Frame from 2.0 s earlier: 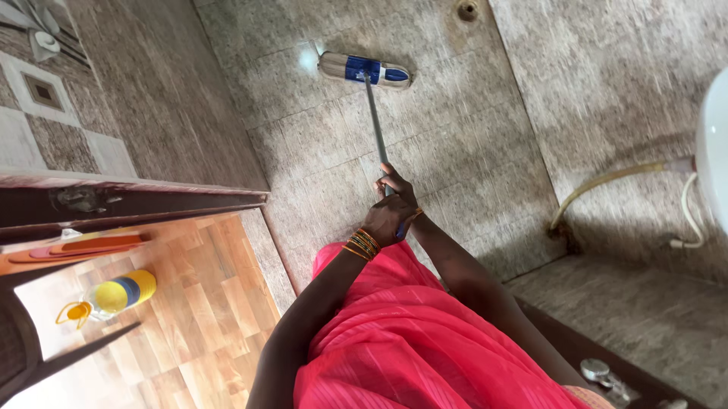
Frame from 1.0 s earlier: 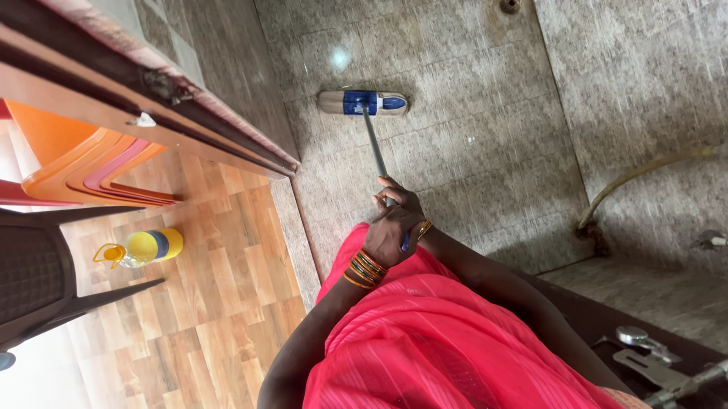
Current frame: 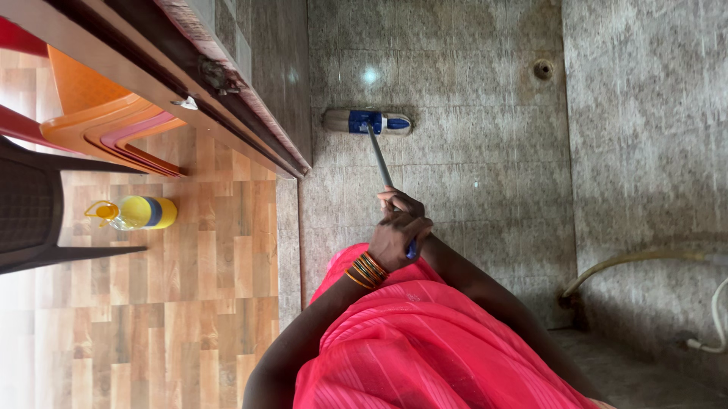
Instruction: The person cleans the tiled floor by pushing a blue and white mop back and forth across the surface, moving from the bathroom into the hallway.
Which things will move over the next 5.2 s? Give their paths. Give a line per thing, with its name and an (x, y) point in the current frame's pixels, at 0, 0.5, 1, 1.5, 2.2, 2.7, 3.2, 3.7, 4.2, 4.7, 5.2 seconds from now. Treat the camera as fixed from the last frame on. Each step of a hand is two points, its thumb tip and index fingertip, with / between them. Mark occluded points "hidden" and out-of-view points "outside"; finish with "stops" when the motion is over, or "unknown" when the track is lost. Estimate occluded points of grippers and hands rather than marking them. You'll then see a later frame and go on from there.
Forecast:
blue and white flat mop: (367, 122) (370, 81) (361, 120) (362, 128) (364, 52) (364, 48) (363, 62) (361, 43) (363, 32) (369, 59) (369, 30)
left hand: (425, 231)/(428, 223) (402, 220)/(406, 215) (403, 245)/(410, 240) (425, 271)/(422, 266) (416, 168)/(414, 164) (417, 156)/(408, 152) (425, 139)/(419, 144) (411, 141)/(398, 148) (399, 148)/(392, 152) (420, 144)/(415, 147) (400, 135)/(397, 137)
right hand: (384, 205)/(381, 196) (371, 191)/(375, 190) (369, 214)/(375, 210) (376, 216)/(381, 214) (376, 141)/(384, 143) (365, 139)/(375, 136) (379, 142)/(378, 138) (367, 130)/(374, 133) (353, 134)/(364, 135) (363, 145)/(374, 148) (357, 126)/(370, 133)

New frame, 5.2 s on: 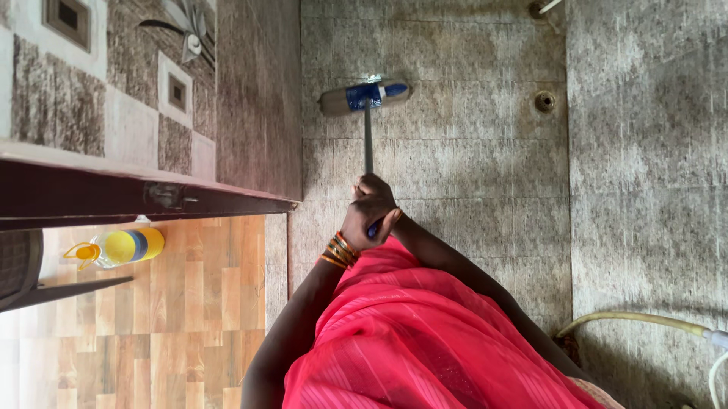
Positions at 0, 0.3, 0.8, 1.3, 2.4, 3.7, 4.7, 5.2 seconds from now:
blue and white flat mop: (365, 98) (365, 69) (358, 103) (356, 121) (361, 37) (362, 19) (362, 68) (363, 56)
left hand: (396, 213)/(392, 213) (393, 203)/(384, 205) (396, 220)/(389, 220) (400, 245)/(389, 248) (384, 195)/(374, 197) (381, 161)/(375, 161) (378, 191)/(377, 188) (386, 198)/(383, 194)
right hand: (352, 189)/(365, 196) (352, 179)/(357, 179) (346, 197)/(359, 201) (356, 217)/(365, 216) (345, 172)/(354, 169) (339, 139)/(350, 141) (337, 164)/(352, 174) (344, 167)/(355, 173)

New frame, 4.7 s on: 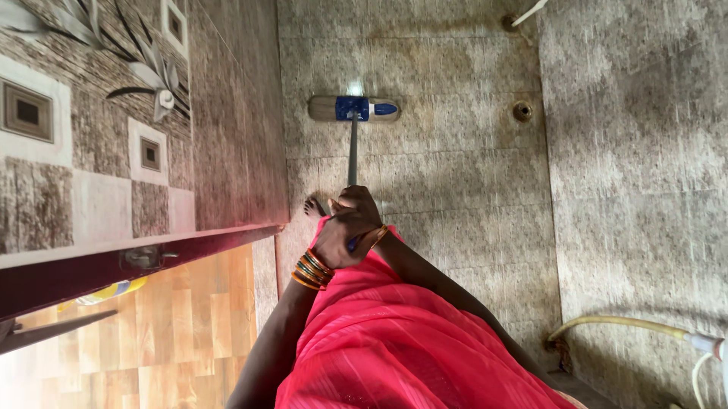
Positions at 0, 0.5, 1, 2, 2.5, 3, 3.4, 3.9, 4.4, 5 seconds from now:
blue and white flat mop: (354, 109) (353, 95) (352, 49) (355, 115) (359, 85) (361, 51) (364, 73) (364, 115) (362, 75) (348, 65)
left hand: (376, 236)/(374, 232) (383, 240)/(381, 235) (372, 193)/(363, 197) (380, 249)/(377, 244) (380, 235)/(373, 235) (375, 197)/(365, 200) (389, 217)/(381, 218) (406, 248)/(400, 245) (390, 227)/(386, 225) (375, 200)/(367, 201)
right hand: (331, 202)/(347, 211) (339, 203)/(350, 209) (332, 171)/(343, 172) (334, 213)/(350, 216) (338, 199)/(350, 203) (336, 172)/(351, 173) (344, 185)/(360, 187) (350, 205)/(367, 211) (347, 190)/(357, 192) (338, 175)/(340, 174)

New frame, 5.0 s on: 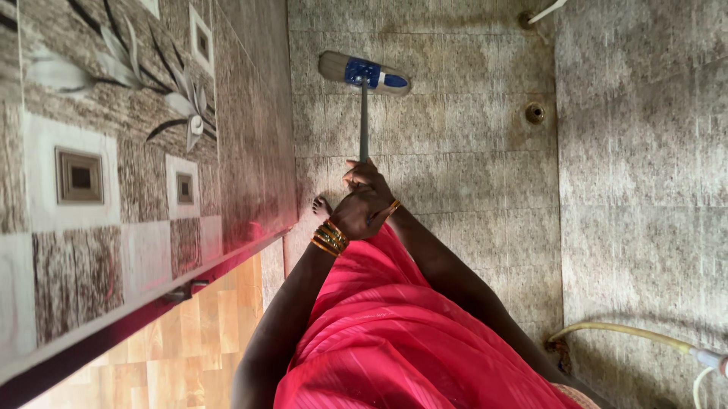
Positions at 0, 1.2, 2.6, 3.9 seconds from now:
blue and white flat mop: (364, 74) (340, 117) (354, 153) (361, 97)
left hand: (387, 215)/(378, 215) (391, 265)/(389, 261) (384, 278)/(381, 275) (388, 242)/(382, 243)
right hand: (349, 185)/(350, 183) (343, 231)/(356, 233) (336, 239)/(353, 243) (345, 204)/(357, 207)

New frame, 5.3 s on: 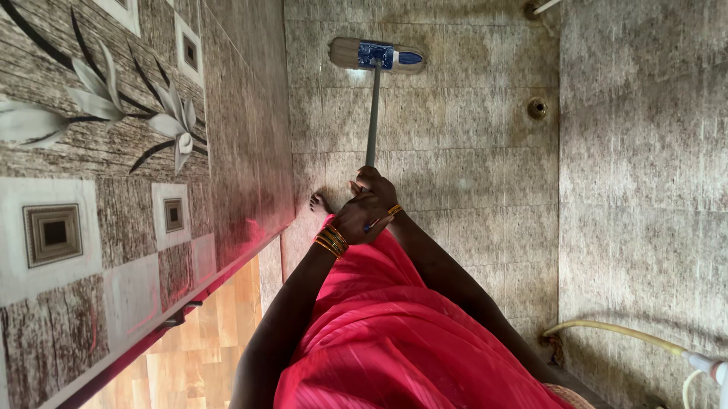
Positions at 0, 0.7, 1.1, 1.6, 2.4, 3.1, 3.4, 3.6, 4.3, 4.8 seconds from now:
blue and white flat mop: (377, 57) (390, 139) (397, 127) (405, 70) (403, 143) (406, 116) (416, 77) (417, 72) (407, 155) (428, 97)
left hand: (388, 221)/(378, 223) (394, 274)/(398, 268) (403, 269)/(401, 264) (404, 225)/(391, 225) (401, 277)/(399, 273) (403, 257)/(400, 252) (401, 241)/(394, 240) (399, 240)/(390, 241) (394, 280)/(388, 278) (401, 246)/(392, 248)
right hand: (350, 185)/(362, 187) (355, 225)/(367, 228) (360, 217)/(375, 224) (366, 182)/(380, 188) (365, 223)/(378, 229) (366, 209)/(379, 217) (368, 201)/(378, 203) (363, 203)/(376, 204) (354, 238)/(366, 242) (371, 204)/(384, 211)

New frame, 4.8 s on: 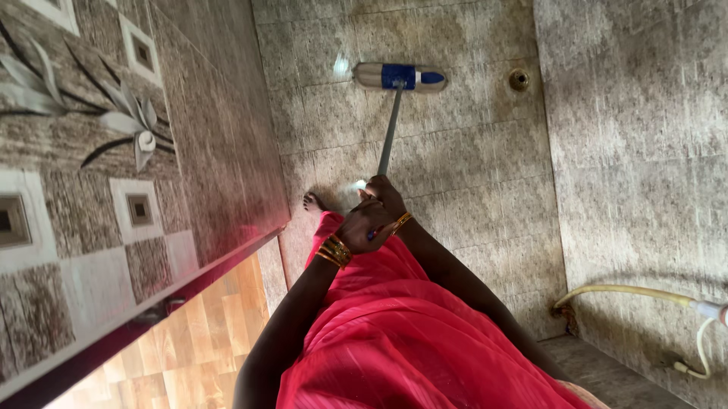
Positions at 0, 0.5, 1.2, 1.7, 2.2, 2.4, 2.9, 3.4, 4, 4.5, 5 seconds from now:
blue and white flat mop: (399, 77) (406, 56) (399, 129) (415, 70) (424, 43) (423, 53) (414, 114) (421, 81) (420, 39) (423, 100) (425, 104)
left hand: (392, 227)/(384, 231) (396, 217)/(386, 220) (406, 252)/(401, 250) (419, 228)/(412, 228) (409, 217)/(395, 217) (417, 219)/(405, 219) (412, 253)/(408, 249) (415, 243)/(407, 244) (407, 217)/(396, 216) (410, 243)/(402, 240) (421, 258)/(416, 255)
right hand: (361, 193)/(374, 198) (365, 185)/(375, 186) (360, 211)/(375, 216) (383, 188)/(390, 189) (376, 176)/(385, 180) (380, 178)/(390, 182) (369, 205)/(382, 210) (374, 199)/(387, 205) (375, 180)/(382, 179) (365, 196)/(377, 201) (374, 205)/(384, 209)

